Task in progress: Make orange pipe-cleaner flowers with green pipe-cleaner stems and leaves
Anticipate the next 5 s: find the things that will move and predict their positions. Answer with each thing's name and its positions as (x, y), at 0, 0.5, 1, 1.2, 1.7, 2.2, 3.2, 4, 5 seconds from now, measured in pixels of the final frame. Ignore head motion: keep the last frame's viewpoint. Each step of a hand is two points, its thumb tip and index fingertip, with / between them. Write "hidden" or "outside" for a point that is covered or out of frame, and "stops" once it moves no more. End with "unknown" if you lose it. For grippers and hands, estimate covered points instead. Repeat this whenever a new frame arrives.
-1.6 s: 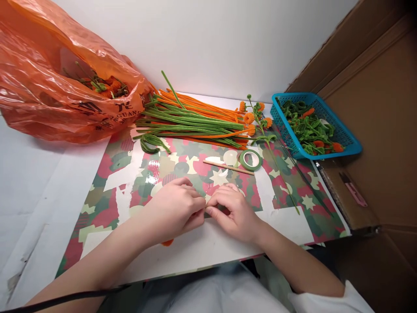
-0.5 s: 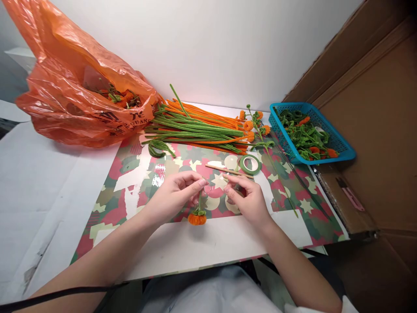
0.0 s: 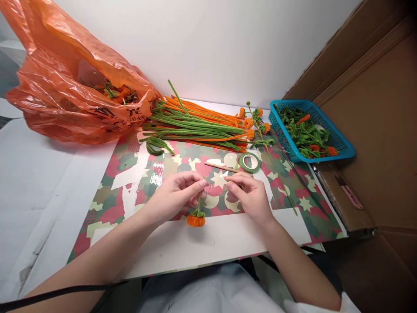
orange pipe-cleaner flower with green stem: (196, 217) (197, 216) (210, 212) (210, 211) (210, 215) (209, 214) (211, 210) (212, 212) (209, 213)
left hand: (210, 181)/(205, 193) (211, 181)/(205, 192) (208, 180)/(208, 191) (207, 179)/(210, 186) (212, 183)/(210, 187) (211, 184)/(211, 188) (207, 179)/(207, 184) (211, 181)/(206, 185) (211, 186)/(209, 191)
right hand: (227, 183)/(222, 180) (224, 186)/(224, 170) (235, 176)/(229, 179) (234, 178)/(228, 180) (217, 196)/(207, 208) (211, 206)/(208, 206) (215, 201)/(212, 207) (216, 199)/(216, 209) (211, 206)/(212, 203)

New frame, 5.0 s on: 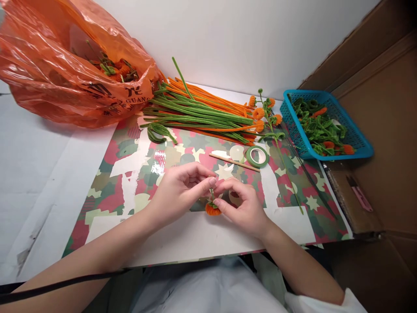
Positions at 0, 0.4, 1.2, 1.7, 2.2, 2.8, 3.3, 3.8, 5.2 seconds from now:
orange pipe-cleaner flower with green stem: (212, 208) (212, 205) (208, 206) (207, 205) (214, 206) (214, 207) (211, 204) (222, 198) (226, 173)
left hand: (217, 180)/(214, 184) (217, 186)/(220, 188) (213, 181)/(213, 183) (209, 177)/(209, 179) (210, 173)/(206, 176) (212, 175)/(207, 177) (212, 179)/(206, 184) (214, 188)/(204, 197) (209, 181)/(204, 192)
right hand: (215, 200)/(216, 197) (215, 199)/(223, 195) (211, 203)/(217, 207) (213, 200)/(216, 208) (220, 192)/(221, 201) (220, 191)/(220, 198) (208, 206)/(215, 205) (214, 194)/(216, 200) (220, 177)/(219, 180)

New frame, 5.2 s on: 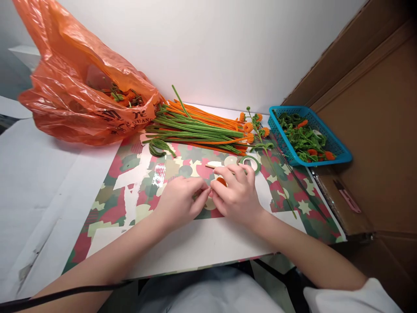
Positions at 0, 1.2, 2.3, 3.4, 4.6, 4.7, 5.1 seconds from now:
orange pipe-cleaner flower with green stem: (221, 182) (210, 211) (205, 197) (214, 187) (214, 187) (215, 188) (210, 180)
left hand: (206, 189)/(201, 200) (211, 195)/(210, 197) (209, 183)/(202, 191) (214, 185)/(219, 186) (210, 197)/(214, 187) (210, 197)/(214, 187) (212, 188)/(211, 178)
right hand: (216, 186)/(215, 189) (207, 206)/(206, 206) (206, 190)/(206, 193) (218, 184)/(211, 189) (222, 187)/(222, 191) (221, 187)/(222, 192) (217, 185)/(215, 185)

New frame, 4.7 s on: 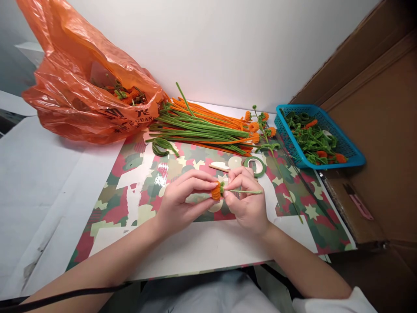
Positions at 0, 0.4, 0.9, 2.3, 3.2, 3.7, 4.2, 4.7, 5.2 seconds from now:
orange pipe-cleaner flower with green stem: (219, 190) (214, 182) (213, 182) (214, 187) (210, 201) (207, 205) (214, 202) (215, 205) (217, 190)
left hand: (214, 200)/(219, 191) (216, 191)/(215, 180) (217, 188)/(212, 181) (221, 193)/(213, 183) (224, 214)/(226, 196) (226, 215)/(219, 213) (218, 216)/(227, 198) (222, 218)/(223, 207) (216, 201)/(214, 184)
right hand: (225, 190)/(227, 195) (221, 188)/(220, 187) (233, 187)/(234, 182) (225, 183)/(219, 189) (207, 204)/(206, 206) (210, 215)/(205, 216) (209, 212)/(208, 213) (206, 214)/(209, 215) (219, 189)/(220, 198)

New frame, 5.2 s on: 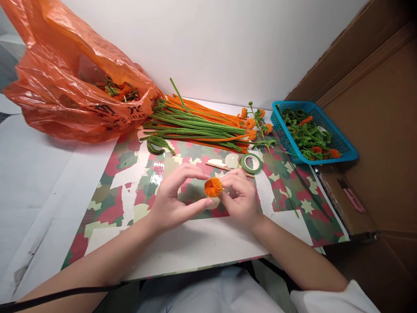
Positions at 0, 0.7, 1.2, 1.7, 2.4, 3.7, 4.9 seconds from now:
orange pipe-cleaner flower with green stem: (214, 188) (213, 183) (211, 187) (222, 179) (213, 183) (206, 180) (211, 188)
left hand: (213, 199)/(210, 181) (209, 190)/(211, 185) (207, 190)/(208, 191) (204, 177)/(206, 169) (209, 186)/(215, 182) (205, 184)/(201, 187) (202, 188)/(208, 189)
right hand: (215, 186)/(216, 196) (214, 186)/(216, 194) (208, 195)/(216, 201) (224, 187)/(224, 194) (218, 191)/(212, 200) (215, 183)/(211, 190) (214, 197)/(203, 197)

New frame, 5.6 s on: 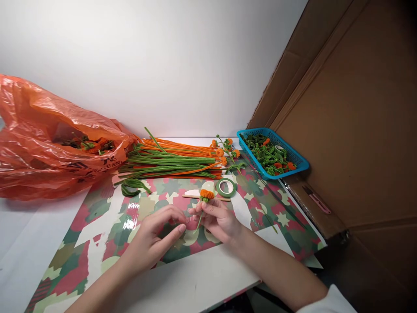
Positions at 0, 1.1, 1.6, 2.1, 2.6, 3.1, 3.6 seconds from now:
orange pipe-cleaner flower with green stem: (206, 197) (202, 203) (195, 199) (195, 200) (196, 201) (194, 204) (189, 207)
left hand: (183, 225)/(186, 230) (195, 228)/(195, 241) (191, 223)/(189, 242) (190, 222)/(193, 231) (191, 225)/(190, 239) (189, 223)/(187, 232) (189, 219)/(188, 218)
right hand: (202, 203)/(198, 208) (195, 211)/(192, 218) (191, 218)/(178, 217) (189, 218)/(191, 214) (188, 216)/(189, 219) (188, 217)/(191, 223) (190, 218)/(189, 227)

